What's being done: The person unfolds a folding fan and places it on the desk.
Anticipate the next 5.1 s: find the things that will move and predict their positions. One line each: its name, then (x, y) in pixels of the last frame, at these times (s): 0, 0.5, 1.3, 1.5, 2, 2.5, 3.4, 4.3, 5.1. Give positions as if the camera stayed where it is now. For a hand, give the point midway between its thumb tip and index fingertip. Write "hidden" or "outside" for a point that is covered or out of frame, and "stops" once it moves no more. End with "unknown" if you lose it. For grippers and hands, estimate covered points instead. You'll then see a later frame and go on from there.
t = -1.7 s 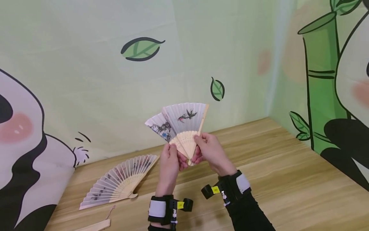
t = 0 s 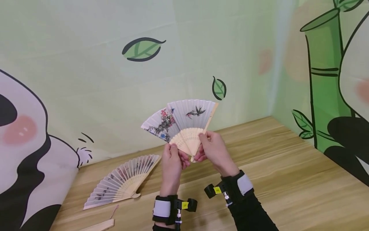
folding fan with pink blossoms and blue birds: (184, 124) (184, 124) (183, 123) (184, 123) (184, 121) (185, 120) (186, 117) (189, 117) (196, 124)
right hand: (196, 137) (197, 136) (199, 133) (200, 132) (202, 132) (202, 131) (203, 129) (206, 128) (214, 130)

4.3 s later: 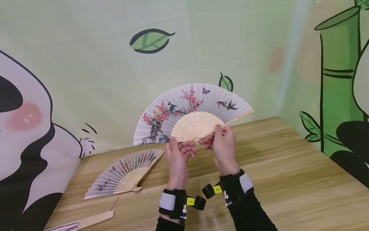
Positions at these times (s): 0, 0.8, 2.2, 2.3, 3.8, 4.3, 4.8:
folding fan with pink blossoms and blue birds: (194, 113) (201, 121) (233, 137) (236, 136) (242, 143) stops
left hand: (174, 136) (179, 140) (191, 150) (193, 149) (201, 155) (200, 153) (189, 151)
right hand: (211, 126) (219, 128) (246, 141) (248, 140) (257, 145) (250, 136) (223, 133)

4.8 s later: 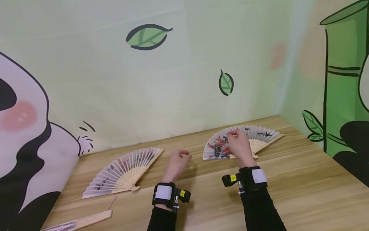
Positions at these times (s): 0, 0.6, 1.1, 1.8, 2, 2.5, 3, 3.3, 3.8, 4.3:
folding fan with red blossoms and tassel: (77, 224) (77, 224) (77, 224) (77, 224) (77, 224) (66, 227) (71, 225) (74, 220) (96, 185) (141, 153)
left hand: (188, 151) (165, 154) (141, 170) (91, 210) (89, 213) (88, 218) (89, 218) (90, 212) (113, 179) (150, 152)
right hand: (223, 132) (179, 143) (139, 169) (93, 209) (92, 212) (93, 214) (97, 216) (98, 214) (115, 188) (150, 161)

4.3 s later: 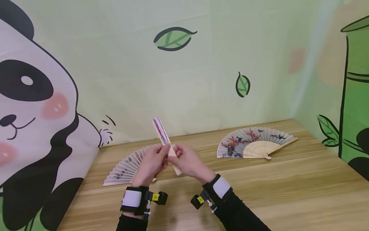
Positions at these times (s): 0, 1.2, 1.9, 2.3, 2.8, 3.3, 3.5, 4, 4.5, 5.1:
folding fan with red blossoms and tassel: (168, 146) (215, 138) (212, 136) (210, 135) (209, 135) (211, 133) (209, 131) (208, 127) stops
left hand: (169, 147) (208, 143) (205, 144) (204, 144) (204, 144) (206, 144) (206, 143) (204, 142) (203, 140) (202, 138)
right hand: (169, 155) (209, 143) (207, 141) (206, 141) (207, 141) (210, 139) (211, 138) (213, 136) stops

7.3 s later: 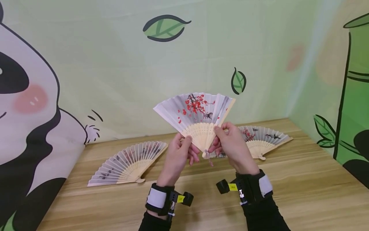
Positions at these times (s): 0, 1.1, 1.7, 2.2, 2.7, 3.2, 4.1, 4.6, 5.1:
folding fan with red blossoms and tassel: (198, 121) (196, 117) (195, 115) (195, 113) (196, 112) (197, 113) (197, 114) (196, 113) (195, 111)
left hand: (190, 135) (185, 131) (183, 131) stops
right hand: (211, 128) (211, 125) (211, 123) (212, 123) (213, 123) (215, 122) (217, 123) stops

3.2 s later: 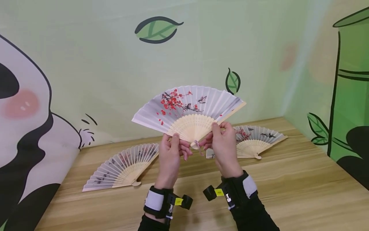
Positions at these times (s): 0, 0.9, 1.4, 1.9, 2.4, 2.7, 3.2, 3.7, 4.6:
folding fan with red blossoms and tassel: (191, 114) (191, 116) (191, 114) (189, 112) (190, 111) (190, 110) (190, 110) (191, 113) (184, 142)
left hand: (178, 132) (178, 133) (177, 134) (176, 134) (175, 133) (174, 133) (174, 134) (174, 134) (168, 160)
right hand: (210, 123) (212, 124) (213, 123) (213, 123) (214, 124) (214, 123) (214, 124) (213, 126) (199, 154)

